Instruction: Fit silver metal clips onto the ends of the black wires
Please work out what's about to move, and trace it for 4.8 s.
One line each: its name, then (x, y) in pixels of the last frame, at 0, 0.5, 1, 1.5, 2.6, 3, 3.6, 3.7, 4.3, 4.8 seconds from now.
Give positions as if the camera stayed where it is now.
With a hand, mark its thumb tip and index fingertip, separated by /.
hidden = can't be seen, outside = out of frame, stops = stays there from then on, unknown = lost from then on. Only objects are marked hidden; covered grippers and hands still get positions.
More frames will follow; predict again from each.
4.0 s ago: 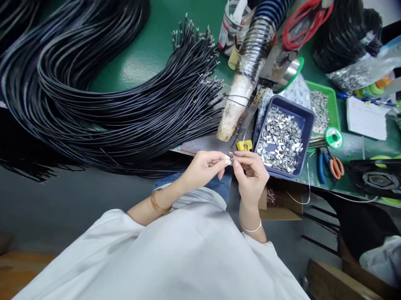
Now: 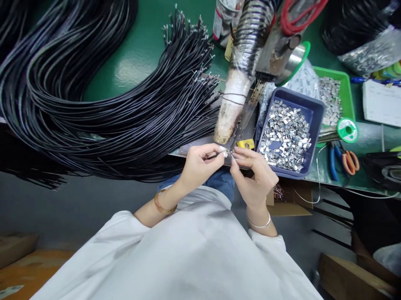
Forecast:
black wire: (211, 156) (215, 163) (210, 167) (212, 162) (213, 157) (216, 184) hidden hidden hidden hidden
black wire: hidden hidden hidden hidden hidden hidden (173, 128) (160, 121) (210, 160) (220, 175)
silver metal clip: (231, 152) (235, 158) (229, 162) (231, 159) (233, 155) (231, 190) hidden hidden hidden hidden
left hand: (227, 155)/(227, 158) (227, 164)/(228, 164) (225, 166)/(230, 168) (224, 162)/(228, 164) (232, 157)/(230, 160) (226, 185)/(227, 188) (177, 120)/(182, 125) (166, 115)/(167, 121) (229, 164)/(225, 161) (237, 177)/(235, 177)
right hand: (233, 161)/(233, 162) (239, 159)/(239, 160) (230, 166)/(230, 166) (263, 167)/(272, 159) (233, 160)/(234, 162) (301, 183)/(340, 181) (273, 144)/(274, 147) (275, 145)/(276, 147) (276, 144)/(279, 149) (285, 143)/(285, 147)

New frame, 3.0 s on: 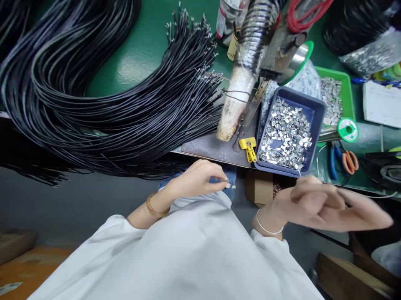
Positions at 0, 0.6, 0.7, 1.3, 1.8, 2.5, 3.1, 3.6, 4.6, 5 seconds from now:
black wire: hidden (176, 125) (163, 118) (213, 157) (223, 172) (215, 161) (227, 165) (214, 164) (213, 158) (214, 155)
silver metal clip: hidden hidden hidden hidden (285, 142) (236, 155) (234, 158) (236, 158) (234, 155) (233, 152)
left hand: (228, 182)/(229, 185) (181, 118)/(184, 122) (170, 112)/(170, 118) (232, 161)/(227, 159) (239, 174)/(237, 174) (237, 161)/(229, 164) (230, 162)/(232, 166) (238, 163)/(228, 167) (235, 161)/(232, 162) (235, 157)/(232, 158)
right hand: (303, 180)/(342, 177) (275, 142)/(276, 145) (276, 143)/(277, 146) (278, 142)/(280, 148) (286, 141)/(286, 145) (242, 158)/(240, 159) (237, 162)/(234, 162) (242, 160)/(239, 159) (243, 162)/(242, 163) (236, 161)/(236, 165)

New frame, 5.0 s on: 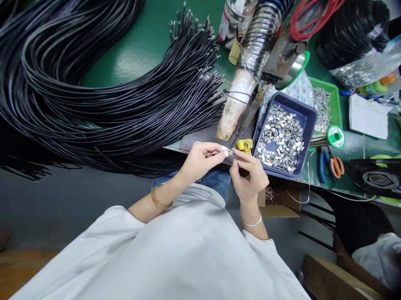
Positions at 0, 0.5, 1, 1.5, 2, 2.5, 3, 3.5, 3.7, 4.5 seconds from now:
right hand: (233, 161)/(234, 164) (233, 157)/(235, 158) (233, 157)/(234, 160) (233, 159)/(234, 160) (232, 159)/(233, 160) (235, 157)/(234, 157) (234, 154)/(233, 153) (240, 159)/(240, 157) (231, 161)/(232, 158) (236, 159)/(237, 159)

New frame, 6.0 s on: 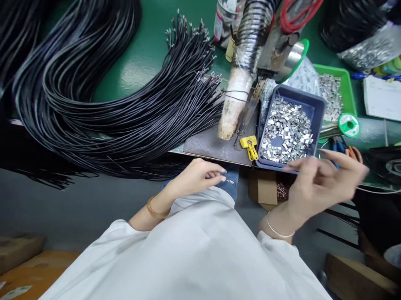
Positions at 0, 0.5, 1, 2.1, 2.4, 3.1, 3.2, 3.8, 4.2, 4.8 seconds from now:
black wire: hidden (194, 138) (156, 106) (218, 160) (216, 161) (213, 158) (214, 156) (215, 152) stops
silver metal clip: hidden hidden (283, 140) (235, 155) (234, 155) (235, 155) (234, 152) (234, 147) stops
left hand: (224, 180)/(227, 182) (198, 135)/(201, 133) (170, 118)/(164, 119) (234, 160)/(234, 159) (231, 159)/(234, 158) (236, 159)/(231, 158) (236, 158)/(232, 158) (236, 151)/(233, 153) (233, 150)/(233, 151) (231, 152)/(232, 152)
right hand: (313, 162)/(320, 157) (279, 145)/(283, 147) (283, 142)/(285, 145) (238, 157)/(236, 157) (238, 158)/(235, 158) (243, 162)/(242, 161) (241, 162)/(241, 161) (237, 158)/(238, 161) (236, 158)/(236, 161) (237, 158)/(236, 157)

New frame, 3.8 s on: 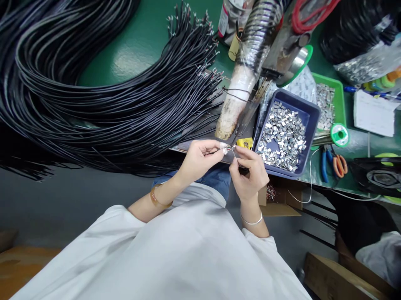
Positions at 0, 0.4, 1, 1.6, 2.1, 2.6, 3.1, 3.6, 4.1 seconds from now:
silver metal clip: (231, 148) (232, 146) (232, 148) (232, 149) (232, 149) (231, 149) (232, 149) (234, 149) (237, 154)
left hand: (233, 153)/(230, 154) (230, 151)/(231, 152) (228, 153)/(229, 153) (228, 154)/(227, 154) (226, 154)/(229, 157) (225, 154)/(228, 154) (225, 155)/(228, 155) (226, 155)/(232, 154) (226, 158)/(226, 161)
right hand: (233, 160)/(234, 163) (233, 159)/(233, 162) (233, 159)/(233, 158) (234, 160)/(233, 159) (234, 159)/(233, 158) (233, 158)/(233, 160) (234, 159)/(234, 161) (233, 158)/(232, 156) (243, 160)/(243, 158)

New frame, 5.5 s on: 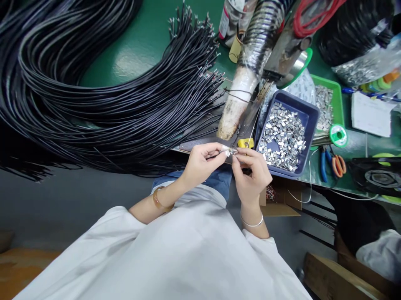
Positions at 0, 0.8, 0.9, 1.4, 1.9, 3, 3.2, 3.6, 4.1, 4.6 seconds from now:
black wire: (213, 156) (213, 154) (213, 154) (211, 175) hidden hidden hidden hidden hidden hidden
black wire: hidden hidden hidden hidden (177, 129) (216, 160) (217, 163) (213, 160) (211, 155) (214, 151)
silver metal clip: (234, 152) (234, 152) (234, 152) (231, 179) hidden hidden hidden hidden hidden hidden
silver metal clip: hidden hidden hidden hidden hidden (236, 156) (235, 156) (232, 154) (234, 153) (233, 148)
left hand: (233, 155)/(231, 156) (229, 152)/(231, 153) (231, 153)/(231, 155) (221, 176)/(225, 174) (181, 126)/(181, 130) (238, 162)/(232, 160) (231, 159)/(233, 162) (233, 160)/(227, 161) (232, 155)/(228, 158) (234, 152)/(231, 153)
right hand: (235, 158)/(235, 157) (233, 157)/(232, 158) (234, 158)/(233, 159) (308, 169)/(320, 164) (280, 146)/(282, 149) (238, 159)/(237, 159) (238, 160)/(235, 159) (238, 159)/(235, 159) (241, 161)/(241, 160) (234, 159)/(235, 159)

